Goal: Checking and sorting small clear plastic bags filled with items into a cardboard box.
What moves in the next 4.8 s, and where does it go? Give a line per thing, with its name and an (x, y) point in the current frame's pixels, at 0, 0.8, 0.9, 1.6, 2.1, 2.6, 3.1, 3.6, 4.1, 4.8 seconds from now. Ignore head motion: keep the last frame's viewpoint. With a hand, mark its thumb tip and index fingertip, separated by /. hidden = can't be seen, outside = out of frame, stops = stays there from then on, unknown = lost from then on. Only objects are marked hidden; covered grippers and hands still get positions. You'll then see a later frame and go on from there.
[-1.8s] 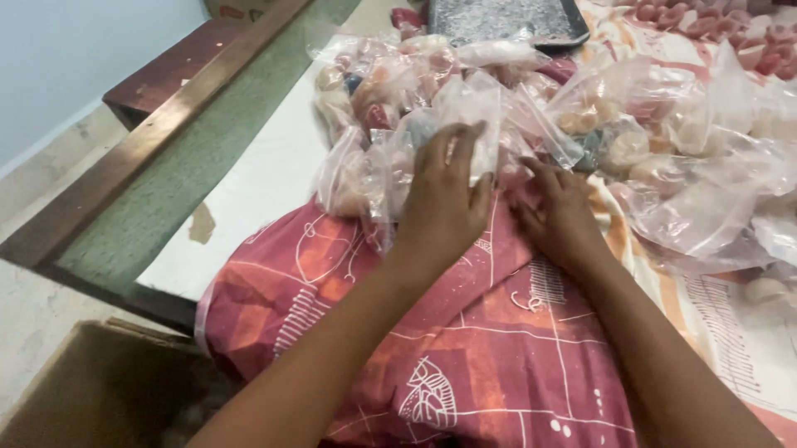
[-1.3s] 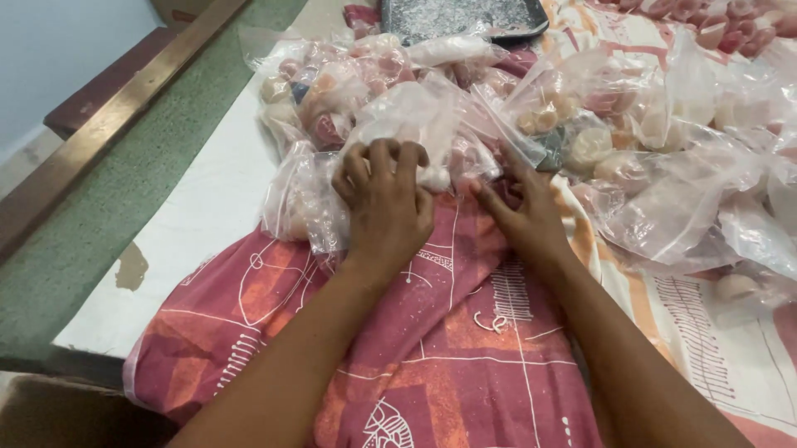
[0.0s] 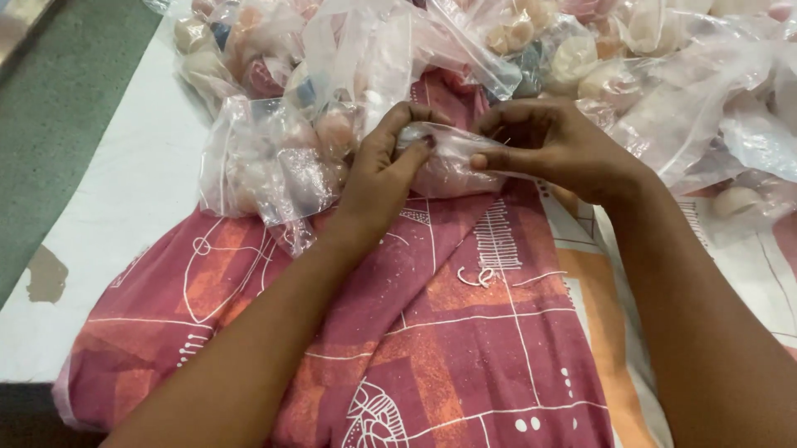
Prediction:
clear bag of pink pieces: (451, 163) (463, 194) (462, 193) (461, 189) (461, 195) (459, 197) (457, 201) (453, 190) (466, 200) (472, 196)
left hand: (431, 145)/(444, 127) (443, 172)/(438, 152) (432, 174)/(440, 150) (433, 160)/(438, 155) (426, 173)/(441, 158) (420, 172)/(447, 159) (420, 162)/(441, 173) (440, 165)/(437, 146) (469, 193)/(475, 140) (443, 182)/(436, 176)
right hand: (480, 164)/(471, 143) (495, 185)/(475, 165) (497, 183)/(482, 165) (498, 175)/(494, 174) (498, 180)/(486, 164) (501, 177)/(484, 167) (506, 177)/(485, 168) (486, 188)/(470, 172) (490, 194)/(484, 186) (506, 167)/(497, 170)

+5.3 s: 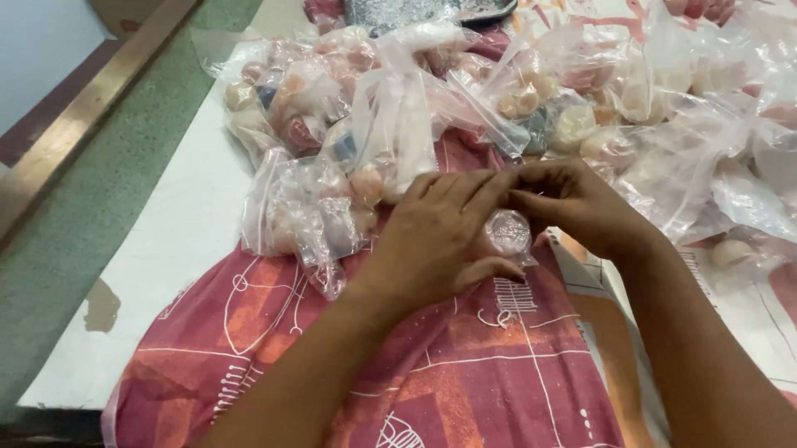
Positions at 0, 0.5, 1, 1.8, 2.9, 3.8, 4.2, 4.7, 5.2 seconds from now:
clear bag of pink pieces: (498, 231) (493, 211) (458, 223) (450, 213) (253, 402) outside outside hidden hidden
left hand: (521, 280)/(511, 174) (482, 209)/(482, 194) (432, 176)/(460, 194) (472, 193)/(423, 164) (177, 420)/(201, 309) outside outside outside outside
right hand: (511, 198)/(492, 192) (523, 164)/(508, 204) (514, 177)/(504, 214) (488, 181)/(487, 217) (397, 241)/(401, 258) outside outside outside outside

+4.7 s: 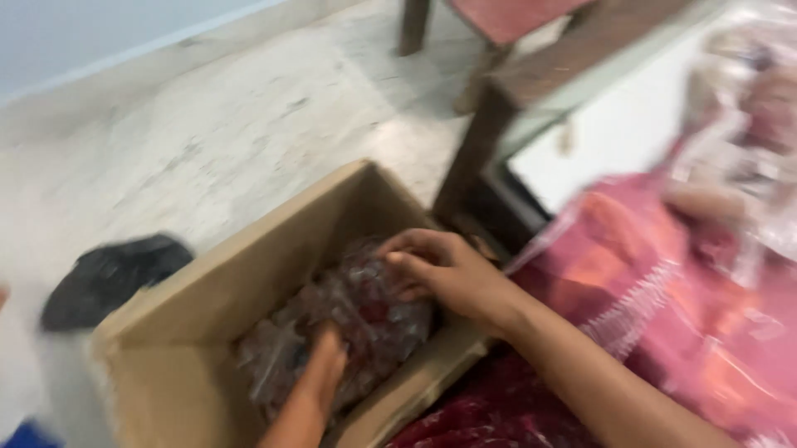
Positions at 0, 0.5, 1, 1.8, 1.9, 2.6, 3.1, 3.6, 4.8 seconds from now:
left hand: (311, 298)/(279, 292) (499, 277)/(453, 207) outside outside outside outside outside outside outside
right hand: (393, 256)/(380, 258) (699, 289)/(665, 264) outside outside outside outside outside outside outside

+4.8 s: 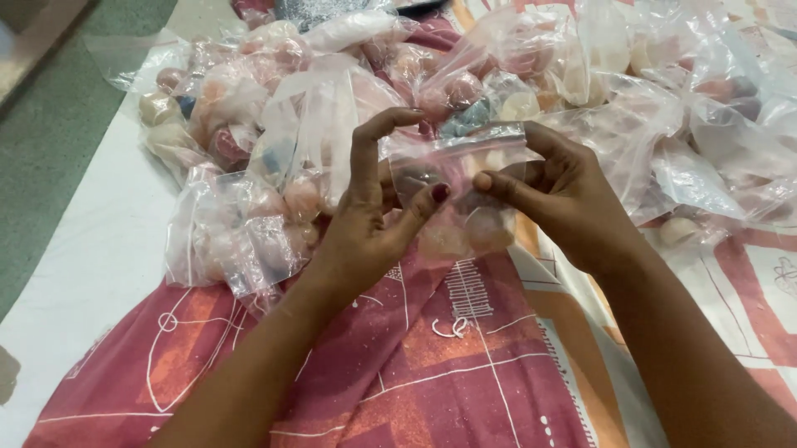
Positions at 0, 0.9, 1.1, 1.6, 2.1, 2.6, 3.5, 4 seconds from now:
clear bag of pale yellow pieces: (461, 199) (440, 201) (437, 202) (448, 210) (462, 200) (449, 183) (446, 210) (446, 229)
left hand: (443, 196)/(415, 120) (430, 183)/(424, 129) (434, 198)/(423, 124) (443, 194)/(399, 118) (454, 193)/(470, 177) (452, 202)/(458, 142) (419, 173)/(420, 167) (409, 193)/(408, 179)
right hand: (486, 184)/(478, 148) (489, 189)/(478, 148) (461, 216)/(458, 135) (454, 209)/(451, 152) (488, 179)/(499, 159) (479, 188)/(480, 145) (474, 193)/(480, 166) (468, 215)/(463, 189)

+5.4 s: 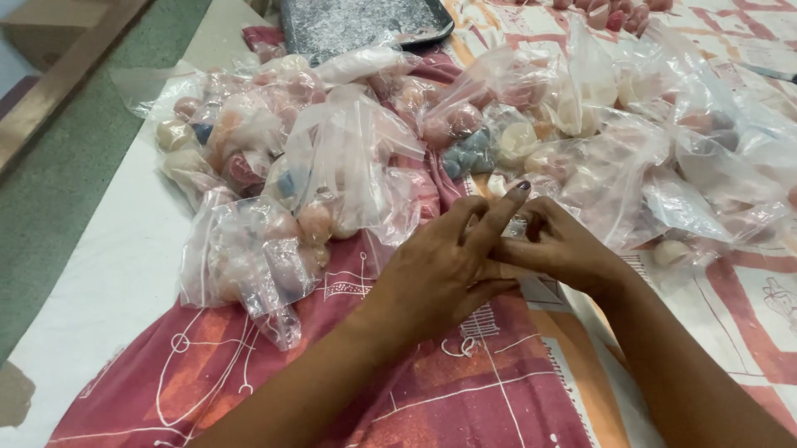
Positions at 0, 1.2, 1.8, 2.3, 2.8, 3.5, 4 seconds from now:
clear bag of pale yellow pieces: (496, 249) (462, 228) (462, 236) (481, 243) (476, 260) (457, 260) (421, 332)
left hand: (517, 291)/(516, 190) (475, 250)/(454, 162) (484, 270)/(456, 215) (498, 273)/(474, 214) (493, 289)/(485, 232) (482, 300)/(442, 171) (448, 405)/(425, 293)
right hand: (489, 246)/(477, 236) (464, 248)/(469, 191) (463, 253)/(468, 225) (490, 207)/(479, 207) (482, 283)/(464, 235) (458, 271)/(448, 243) (452, 297)/(453, 288)

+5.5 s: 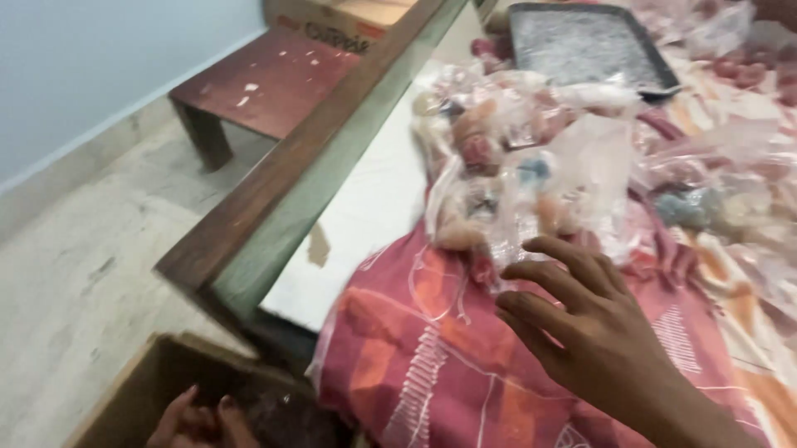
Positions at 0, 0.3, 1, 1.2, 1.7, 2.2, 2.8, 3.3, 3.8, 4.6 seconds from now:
clear bag of red pieces: (638, 246) (638, 246) (638, 246) (638, 246) (713, 243) (753, 270) (755, 265) (753, 257) (720, 264) (713, 267)
right hand: (511, 325)/(505, 305) (594, 295)/(596, 265) (698, 271)/(709, 246) (687, 273)/(700, 236) (738, 240)/(743, 218) (748, 251)/(734, 236) (775, 246)/(791, 203) (772, 247)/(763, 213) (750, 253)/(743, 233) (746, 254)/(731, 229)

